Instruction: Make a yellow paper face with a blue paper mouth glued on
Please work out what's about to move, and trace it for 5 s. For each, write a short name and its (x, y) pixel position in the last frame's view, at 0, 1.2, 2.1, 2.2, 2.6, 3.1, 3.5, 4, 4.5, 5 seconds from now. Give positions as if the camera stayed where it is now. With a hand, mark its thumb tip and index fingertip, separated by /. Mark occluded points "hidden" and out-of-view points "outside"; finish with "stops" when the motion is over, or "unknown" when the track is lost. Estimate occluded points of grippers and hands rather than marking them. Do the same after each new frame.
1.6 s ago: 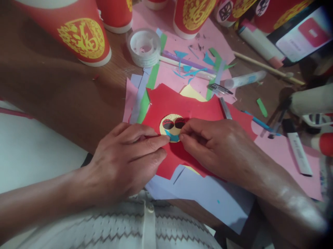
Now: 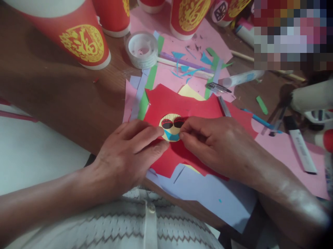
right hand: (186, 133)/(184, 140) (190, 132)/(185, 138) (186, 130)/(180, 134) (186, 130)/(179, 132) (190, 130)/(181, 131) (192, 129)/(183, 128) (190, 130)/(184, 129) (195, 130)/(185, 129) stops

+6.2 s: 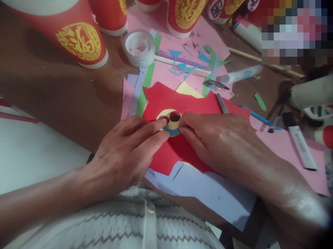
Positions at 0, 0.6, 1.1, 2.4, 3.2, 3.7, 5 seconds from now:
blue paper mouth: (172, 132) (173, 132) (171, 131) (177, 110) (187, 113) (172, 130) (171, 134)
left hand: (149, 145)/(168, 134) (150, 143)/(170, 127) (147, 138)/(167, 124) (167, 103)/(168, 112) (147, 113)/(162, 91) (154, 155)/(165, 153) (154, 153)/(163, 151)
right hand: (189, 128)/(183, 128) (188, 129)/(184, 131) (189, 129)/(184, 132) (194, 106)/(188, 123) (198, 113)/(195, 91) (187, 128)/(180, 110) (188, 134)/(178, 115)

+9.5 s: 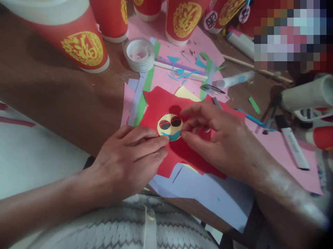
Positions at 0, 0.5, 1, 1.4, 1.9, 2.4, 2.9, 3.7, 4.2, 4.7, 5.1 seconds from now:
yellow paper face: (170, 128) (170, 128) (171, 127) (170, 127) (170, 127) (173, 126) (174, 128) (258, 101) (204, 120) (208, 116) (208, 116)
blue paper mouth: (172, 137) (172, 137) (166, 135) (168, 137) (172, 135) (175, 134) (177, 136) (271, 103) (211, 123) (215, 121) (215, 120)
left hand: (160, 156)/(167, 152) (159, 155)/(167, 153) (159, 157)/(164, 157) (153, 156)/(165, 151) (150, 153)/(165, 148) (127, 142)/(145, 145) (138, 115)/(156, 118) (222, 42)/(223, 55) (228, 44)/(227, 60) (215, 33)/(211, 48) (210, 43)/(208, 57)
right hand: (189, 134)/(181, 118) (186, 133)/(180, 118) (175, 165)/(177, 155) (177, 167)/(179, 155) (184, 154)/(186, 147) (194, 138)/(191, 113) (179, 140)/(174, 112) (265, 62)/(279, 23) (212, 108)/(214, 106) (215, 103)/(210, 102) (216, 105)/(213, 104)

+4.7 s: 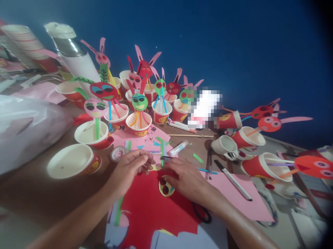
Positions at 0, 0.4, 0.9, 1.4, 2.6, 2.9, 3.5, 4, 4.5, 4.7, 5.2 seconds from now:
yellow paper face: (167, 185) (168, 184) (166, 176) (163, 161) (159, 168) (159, 168) (157, 162) (162, 172) (163, 172) (163, 172) (167, 164)
blue paper mouth: (172, 187) (173, 186) (172, 178) (166, 166) (162, 175) (163, 175) (163, 171) (175, 155) stops
left hand: (150, 157)/(151, 161) (150, 158)/(152, 162) (152, 158)/(154, 160) (170, 157)/(168, 164) (165, 163)/(163, 169) (166, 164)/(163, 171) (161, 157)/(160, 162) (167, 167)/(168, 169) (168, 170)/(170, 171) (169, 171)/(169, 173) (168, 166)/(167, 170)
right hand: (168, 175)/(166, 175) (170, 176)/(169, 176) (173, 170)/(174, 176) (173, 157)/(175, 163) (171, 166)/(168, 165) (169, 167)/(169, 169) (170, 170)/(170, 173) (183, 154)/(182, 159) (180, 156)/(180, 160) (174, 160)/(178, 158) (177, 158)/(181, 156)

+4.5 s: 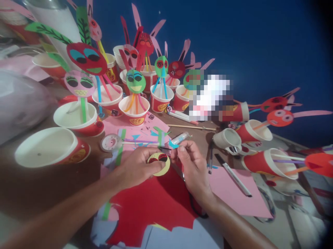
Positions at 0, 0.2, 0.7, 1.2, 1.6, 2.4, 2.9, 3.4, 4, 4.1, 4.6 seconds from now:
yellow paper face: (159, 164) (159, 163) (164, 156) (148, 141) (146, 139) (144, 136) (146, 138) (150, 144) stops
blue paper mouth: (173, 145) (169, 147) (172, 147) (163, 134) (157, 130) (165, 143) (159, 144) (154, 149) (154, 151) stops
left hand: (165, 162)/(167, 163) (166, 163)/(165, 165) (165, 157)/(164, 162) (151, 143)/(151, 144) (148, 141)/(148, 141) (149, 141)/(149, 138) (150, 142)/(152, 142) (151, 150)/(158, 146) (148, 149)/(153, 151) (148, 149)/(152, 153) (148, 148)/(155, 149)
right hand: (180, 146)/(180, 151) (173, 151)/(177, 149) (177, 149)/(181, 147) (172, 137)/(167, 138) (160, 136)/(165, 135) (169, 136)/(167, 142) (162, 142)/(163, 143) (161, 146)/(161, 147) (159, 149)/(159, 152) stops

